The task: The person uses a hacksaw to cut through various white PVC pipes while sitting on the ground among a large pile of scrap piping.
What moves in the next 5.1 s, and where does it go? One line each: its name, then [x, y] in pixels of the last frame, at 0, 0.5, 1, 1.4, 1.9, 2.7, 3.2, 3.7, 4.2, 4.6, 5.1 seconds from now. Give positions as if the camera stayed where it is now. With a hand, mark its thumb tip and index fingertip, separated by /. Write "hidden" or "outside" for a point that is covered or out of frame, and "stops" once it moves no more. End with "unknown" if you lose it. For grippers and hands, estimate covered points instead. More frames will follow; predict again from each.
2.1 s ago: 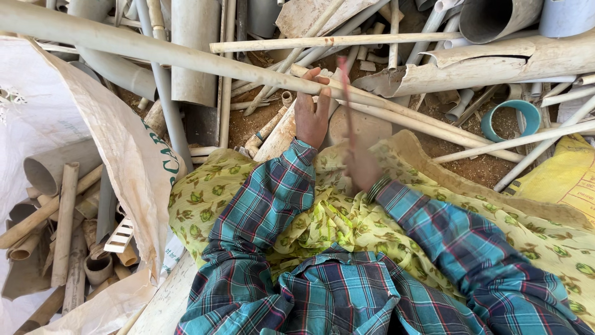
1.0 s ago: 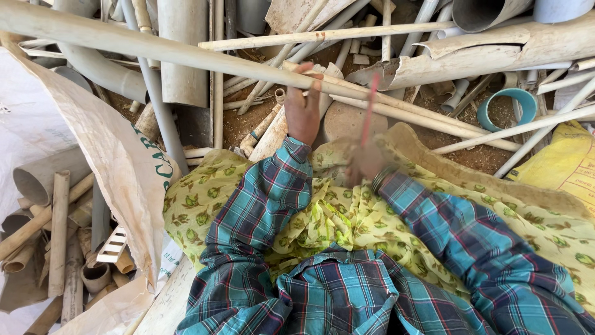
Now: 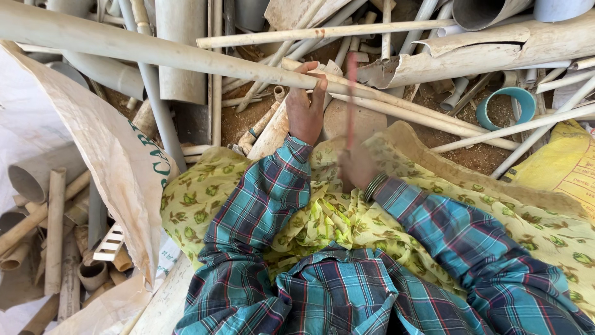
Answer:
long white PVC pipe: [172, 55] [173, 60] [174, 56] [172, 57] [174, 53] [169, 52] [193, 46] [174, 51] [172, 60] stops
red hacksaw blade: [351, 107] [342, 108] [332, 112] [345, 110] [336, 106] [354, 114] [350, 109] [333, 106] [329, 107] [340, 107] [335, 107]
left hand: [322, 79]/[313, 67] [322, 82]/[316, 72] [321, 81]/[316, 72] [323, 83]/[316, 76] [318, 80]/[312, 71] [317, 84]/[310, 68] [310, 82]/[298, 64] [311, 80]/[300, 65] [316, 84]/[299, 64] [317, 83]/[303, 66] [323, 84]/[313, 69]
right hand: [344, 152]/[348, 142] [341, 153]/[342, 143] [340, 153]/[340, 148] [344, 154]/[346, 148] [342, 151]/[342, 141] [343, 148]/[345, 148] [347, 151]/[347, 155] [342, 156]/[344, 146] stops

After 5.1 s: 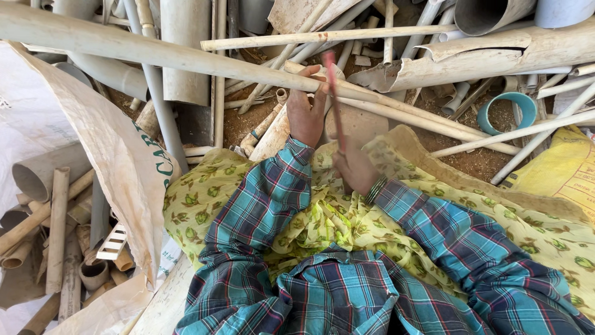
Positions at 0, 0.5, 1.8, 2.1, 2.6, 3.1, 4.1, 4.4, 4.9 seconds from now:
long white PVC pipe: [177, 57] [177, 59] [178, 54] [225, 40] [224, 27] [217, 25] [229, 39] [221, 46] [217, 38]
red hacksaw blade: [336, 107] [339, 106] [346, 107] [378, 113] [370, 109] [364, 99] [346, 97] [374, 110] [363, 107]
left hand: [325, 84]/[315, 68] [322, 84]/[314, 70] [324, 85]/[317, 71] [321, 77]/[308, 58] [321, 73]/[308, 51] [321, 72]/[311, 55] [328, 76]/[321, 66] [319, 74]/[315, 63] [315, 78]/[309, 63]
right hand: [343, 153]/[343, 147] [341, 156]/[342, 151] [344, 153]/[343, 153] [354, 142]/[351, 141] [353, 140]/[354, 137] [356, 142]/[357, 139] [346, 146]/[346, 134] [351, 139]/[348, 144] [348, 143]/[346, 154]

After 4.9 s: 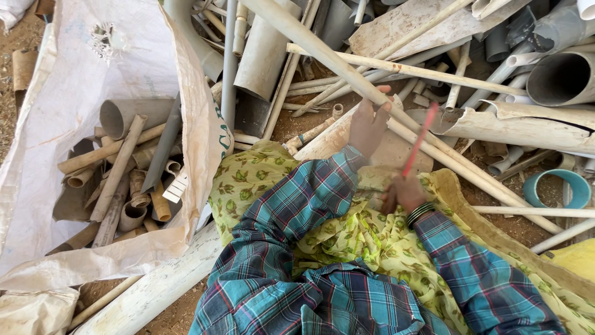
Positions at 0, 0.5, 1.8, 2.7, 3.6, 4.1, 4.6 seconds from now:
long white PVC pipe: [311, 44] [298, 47] [261, 38] [499, 82] [513, 115] [510, 122] [514, 124]
red hacksaw blade: [417, 144] [414, 143] [408, 149] [486, 112] [558, 119] [515, 126] [461, 131]
left hand: [389, 104]/[387, 89] [387, 107]/[381, 85] [385, 105]/[381, 93] [411, 154]/[409, 145] [424, 164]/[425, 142] [417, 167]/[419, 149] [422, 165]/[423, 165]
right hand: [392, 174]/[386, 183] [390, 177]/[385, 182] [389, 180]/[388, 178] [472, 158]/[472, 156] [521, 148]/[517, 157] [485, 165]/[487, 167] [470, 169]/[476, 167]

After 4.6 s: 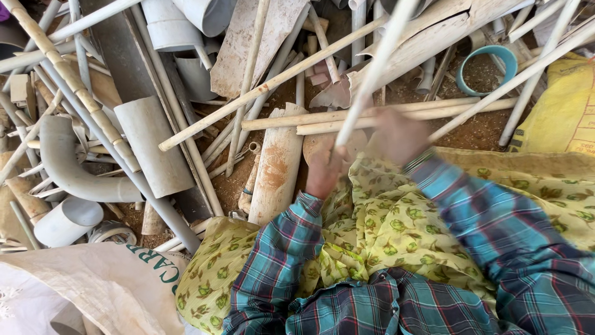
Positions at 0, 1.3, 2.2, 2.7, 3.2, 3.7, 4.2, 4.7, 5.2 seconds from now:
long white PVC pipe: [383, 54] [382, 63] [380, 67] [369, 58] [355, 50] [353, 52] [353, 62] [373, 61] [279, 69]
red hacksaw blade: [349, 93] [390, 61] [406, 48] [342, 90] [316, 119] [339, 90] [378, 46] [434, 27] [367, 72]
left hand: [343, 147]/[345, 143] [343, 147]/[347, 136] [348, 145]/[343, 128] [339, 139]/[341, 128] [336, 145]/[323, 111] [337, 147]/[322, 110] [339, 149]/[309, 104] [346, 146]/[339, 120] [294, 125]/[290, 112]
right hand: [382, 118]/[385, 112] [396, 102]/[393, 98] [396, 91]/[402, 94] [379, 106]/[380, 104] [363, 121]/[366, 119] [372, 114]/[373, 107] [391, 87]/[397, 90] [434, 55]/[432, 51] [390, 98]/[391, 92]

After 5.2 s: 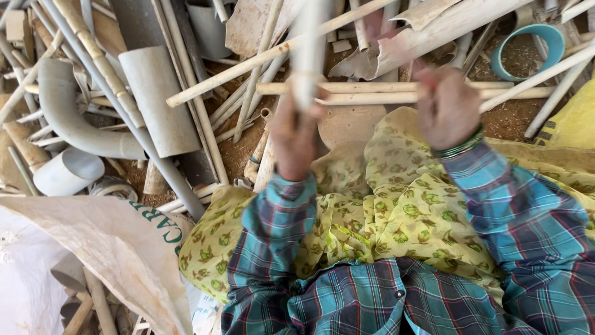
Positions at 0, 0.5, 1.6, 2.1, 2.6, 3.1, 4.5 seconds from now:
long white PVC pipe: [310, 37] [376, 71] [428, 64] [352, 9] outside [411, 35] [405, 59]
red hacksaw blade: [402, 51] [438, 34] [508, 2] [381, 36] [383, 54] [349, 80] outside
left hand: [318, 101]/[316, 87] [341, 117]/[332, 93] [358, 134]/[352, 120] [309, 104]/[296, 83] [306, 105]/[290, 89] [347, 128]/[333, 124] [350, 135]/[333, 125]
right hand: [424, 82]/[425, 76] [441, 72]/[442, 65] [501, 25]/[508, 19] [401, 89]/[408, 84] [415, 86]/[420, 87] [388, 109]/[374, 85] [479, 49]/outside

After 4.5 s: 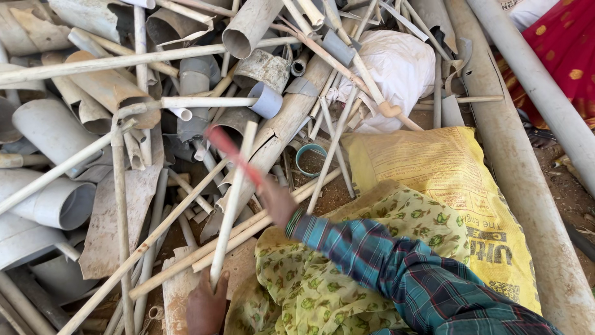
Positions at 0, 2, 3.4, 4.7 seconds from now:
red hacksaw blade: [237, 158] [235, 144] [195, 235] [181, 248]
left hand: [226, 273]/[210, 274] [229, 270]/[214, 270] [213, 270]/[214, 276] [221, 270]/[211, 285]
right hand: [257, 182]/[250, 158] [259, 176]/[250, 157] [236, 227]/[209, 222] [233, 234]/[206, 225]

